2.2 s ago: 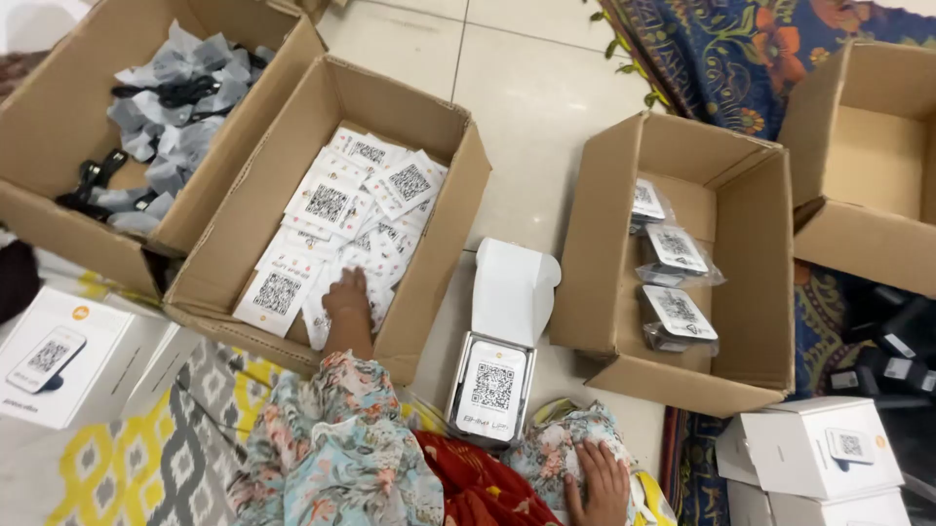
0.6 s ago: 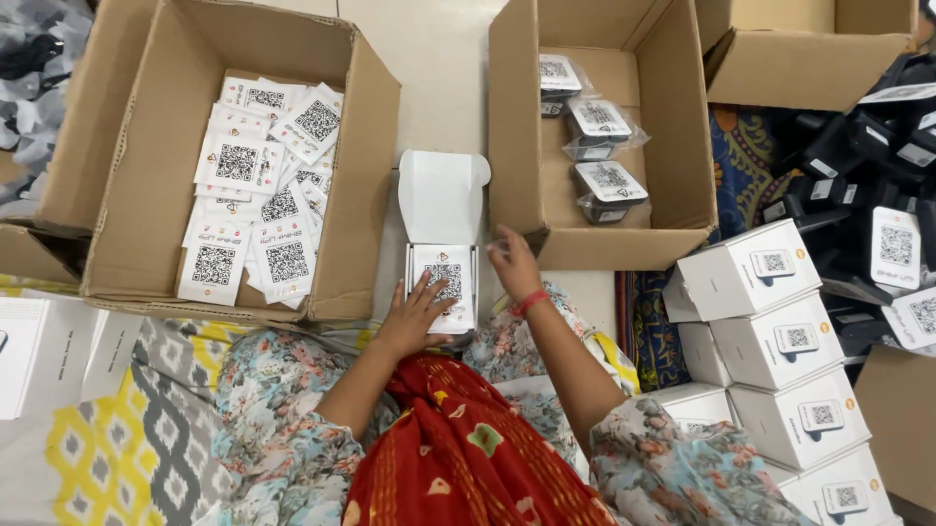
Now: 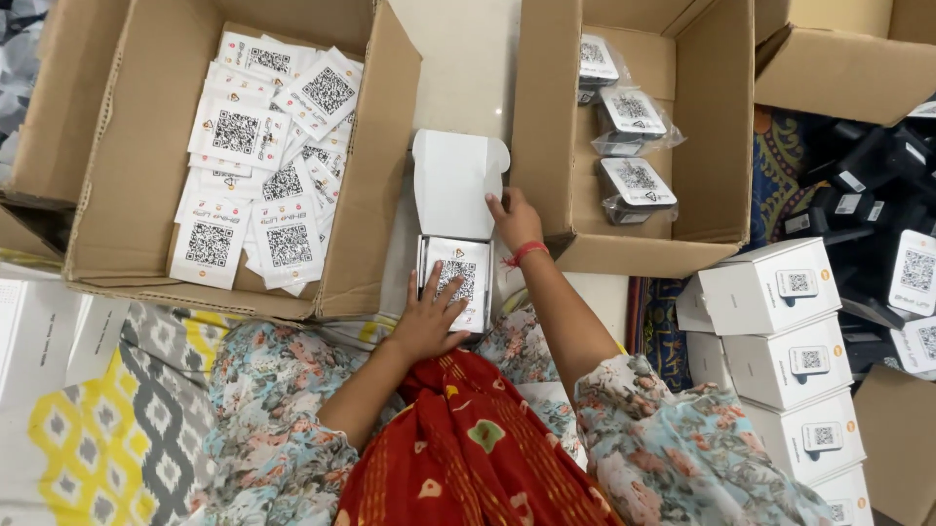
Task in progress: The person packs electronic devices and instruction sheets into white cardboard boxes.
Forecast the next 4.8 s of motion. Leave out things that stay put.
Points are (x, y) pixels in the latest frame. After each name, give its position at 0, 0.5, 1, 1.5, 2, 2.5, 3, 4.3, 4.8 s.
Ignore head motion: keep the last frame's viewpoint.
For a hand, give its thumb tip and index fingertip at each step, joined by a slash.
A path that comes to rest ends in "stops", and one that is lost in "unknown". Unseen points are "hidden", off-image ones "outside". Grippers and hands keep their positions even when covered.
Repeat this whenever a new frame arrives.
QR code instruction sheet: (458, 282) (455, 275) (452, 313) (454, 316) hidden hidden hidden hidden hidden
white cardboard product box: (455, 270) (457, 270) (460, 285) (463, 288) (464, 284) (458, 286) (457, 295) (456, 327) (455, 341)
left hand: (468, 337)/(465, 301) (466, 328)/(463, 294) (409, 292)/(375, 264) (425, 292)/(421, 279) (421, 301)/(421, 277) (424, 302)/(416, 276) (446, 338)/(406, 294) (432, 321)/(415, 295) (417, 331)/(407, 307)
right hand: (492, 198)/(499, 198) (509, 250)/(516, 244) (492, 278)/(493, 273) (494, 286)/(495, 283) (497, 290)/(499, 287) (488, 300)/(486, 289) (516, 269)/(515, 249) (508, 304)/(500, 284) (501, 315)/(499, 287)

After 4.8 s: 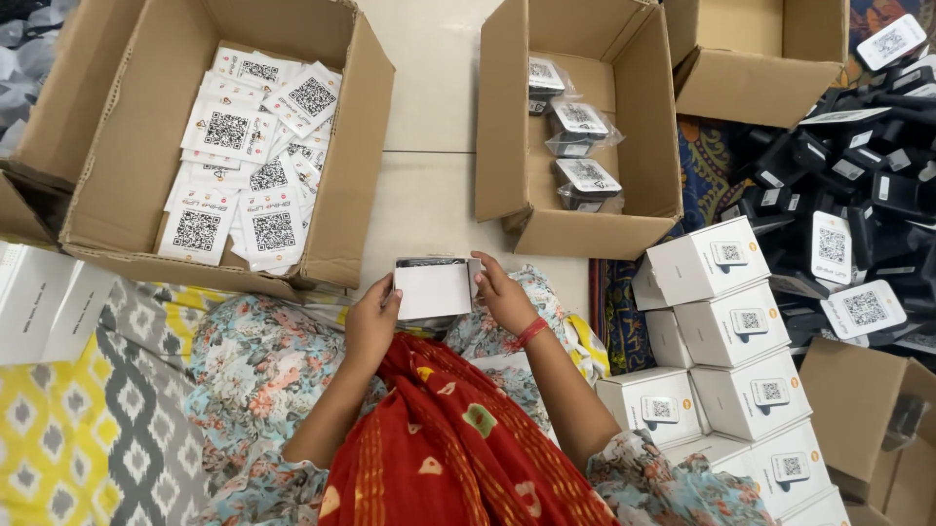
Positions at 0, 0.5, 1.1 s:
white cardboard product box: (433, 288) (431, 285) (492, 292)
left hand: (399, 293)/(389, 274) (395, 285)/(385, 268) (459, 323)/(454, 271)
right hand: (475, 276)/(472, 254) (472, 296)/(469, 271) (521, 342)/(551, 289)

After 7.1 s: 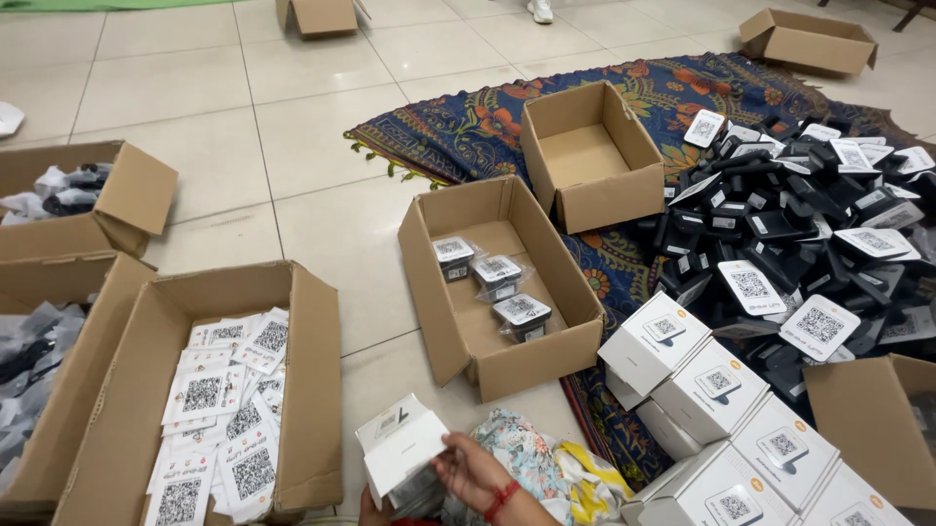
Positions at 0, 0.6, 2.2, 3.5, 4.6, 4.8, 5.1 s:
white cardboard product box: (402, 453) (403, 423) (407, 429) stops
plastic-wrapped QR device: (522, 316) (522, 316) (484, 306) (497, 492) (406, 429) stops
right hand: (446, 434)/(442, 434) (401, 396)/(389, 365) (496, 317)/(504, 305) (531, 492)/(518, 484) (426, 461)/(409, 443) (422, 465)/(401, 452) (422, 470)/(402, 449)

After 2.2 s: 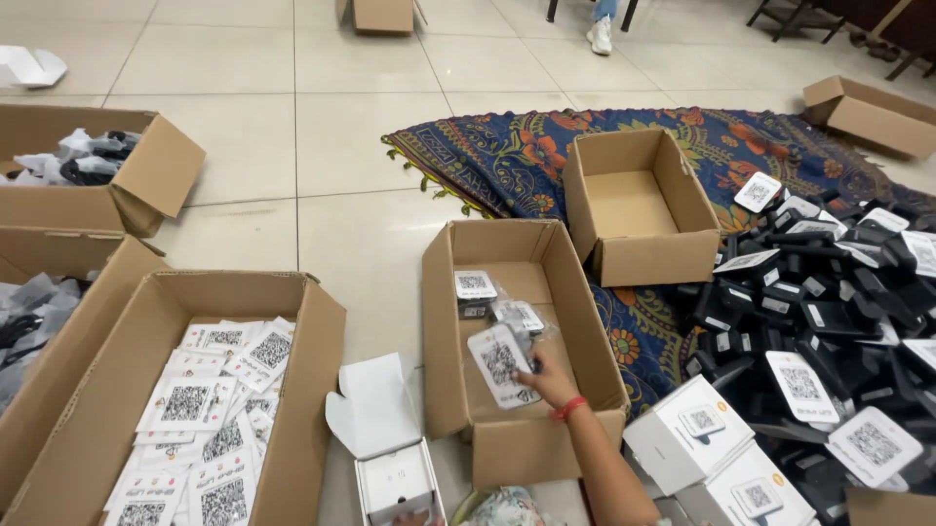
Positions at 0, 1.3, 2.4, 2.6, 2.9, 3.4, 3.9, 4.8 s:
white cardboard product box: (396, 479) (396, 479) (396, 479) (399, 504) (402, 499) (423, 514) stops
plastic-wrapped QR device: (505, 365) outside (397, 504) (397, 509) (399, 505) outside outside outside
left hand: (428, 511)/(429, 496) outside (396, 497)/(349, 475) (364, 447)/(334, 441) (356, 418)/(345, 414) outside/(363, 507) outside/(371, 516) outside
right hand: (515, 379)/(525, 365) outside outside/(399, 522) outside/(387, 525) outside/(388, 523) (452, 511)/(474, 474) (457, 514)/(461, 506) (458, 524)/(460, 514)

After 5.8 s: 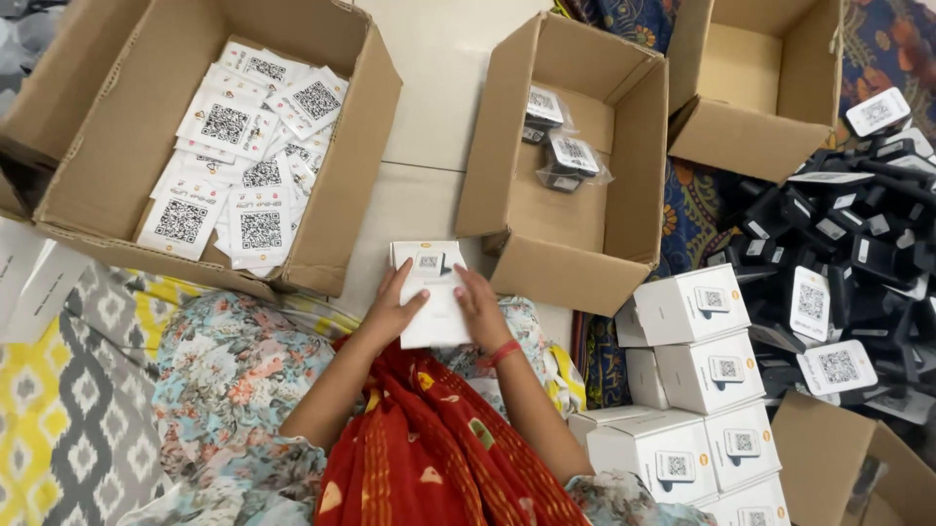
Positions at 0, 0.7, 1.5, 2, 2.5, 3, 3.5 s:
white cardboard product box: (431, 292) (418, 283) (436, 303) (417, 303) (560, 341) (610, 386) (619, 397)
left hand: (417, 288)/(403, 259) (403, 279)/(377, 266) (412, 294)/(400, 277) (406, 308)/(391, 271) (531, 389)/(558, 359) (560, 379)/(596, 364) (562, 370)/(611, 368)
right hand: (460, 291)/(463, 269) (438, 289)/(453, 261) (475, 300)/(467, 289) (459, 328)/(481, 284) (544, 413)/(585, 382) (545, 474)/(540, 460) (516, 462)/(516, 449)

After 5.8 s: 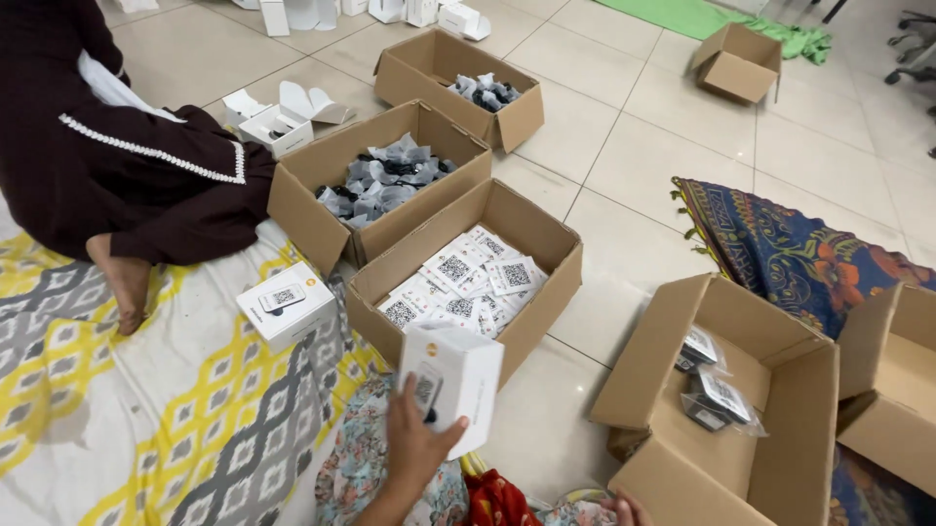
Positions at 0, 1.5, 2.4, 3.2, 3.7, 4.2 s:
white cardboard product box: (450, 386) (556, 435) (554, 430) (515, 449) (532, 447) (532, 447)
plastic-wrapped QR device: (718, 400) (718, 400) (718, 400) (718, 400) (718, 410) (668, 421)
left hand: (466, 424)/(406, 376) (559, 447)/(553, 420) (555, 448)/(544, 387) (513, 426)/(545, 399) unknown
right hand: (625, 498)/(622, 488) (568, 484)/(561, 477) (603, 439)/(575, 415) (554, 492)/(549, 478) (727, 413)/(738, 429) (671, 428)/(679, 425)

